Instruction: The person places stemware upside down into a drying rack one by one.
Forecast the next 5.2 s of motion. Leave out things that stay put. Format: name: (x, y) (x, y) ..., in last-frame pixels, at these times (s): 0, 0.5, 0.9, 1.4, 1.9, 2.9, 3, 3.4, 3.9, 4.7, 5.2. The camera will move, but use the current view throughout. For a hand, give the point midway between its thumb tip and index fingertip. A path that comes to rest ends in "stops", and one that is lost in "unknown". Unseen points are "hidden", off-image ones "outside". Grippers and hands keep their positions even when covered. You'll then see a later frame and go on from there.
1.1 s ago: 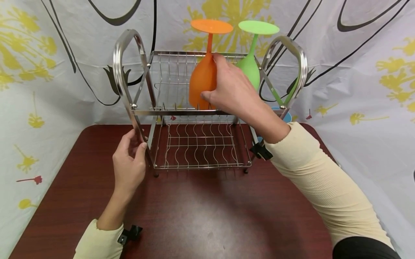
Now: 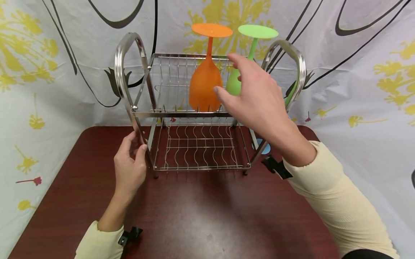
right hand: (226, 71) (229, 79) (233, 85) (237, 94) (241, 113) (254, 126) (257, 128) (263, 132) (266, 134) (272, 142) (273, 145)

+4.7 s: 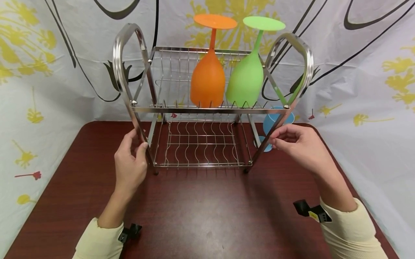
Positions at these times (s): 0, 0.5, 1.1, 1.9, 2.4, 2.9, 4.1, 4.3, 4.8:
right hand: (275, 140) (277, 143) (276, 143) (289, 129) (293, 125) (289, 121) (289, 121) (291, 121) (294, 124)

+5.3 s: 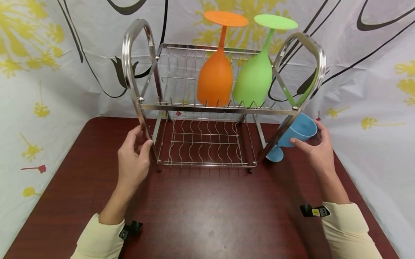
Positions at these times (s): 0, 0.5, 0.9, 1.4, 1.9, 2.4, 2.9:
blue plastic wine glass: (294, 132) (298, 134) (298, 136) (297, 141) (296, 144) (298, 149) (290, 153)
right hand: (305, 129) (311, 131) (312, 134) (313, 139) (313, 141) (314, 145) (306, 150)

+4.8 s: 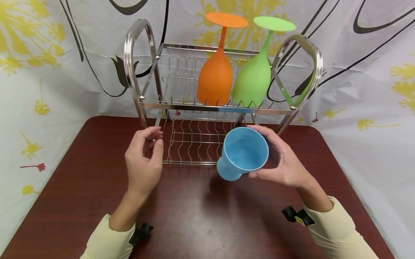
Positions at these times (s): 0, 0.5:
left hand: (164, 134) (183, 135)
right hand: (254, 151) (244, 155)

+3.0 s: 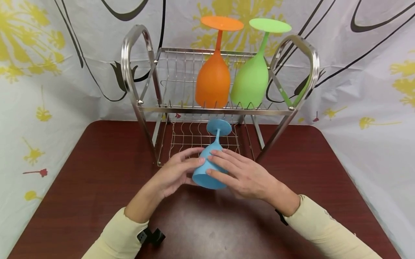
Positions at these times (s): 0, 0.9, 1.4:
left hand: (208, 154) (210, 159) (212, 162)
right hand: (219, 175) (226, 170) (229, 165)

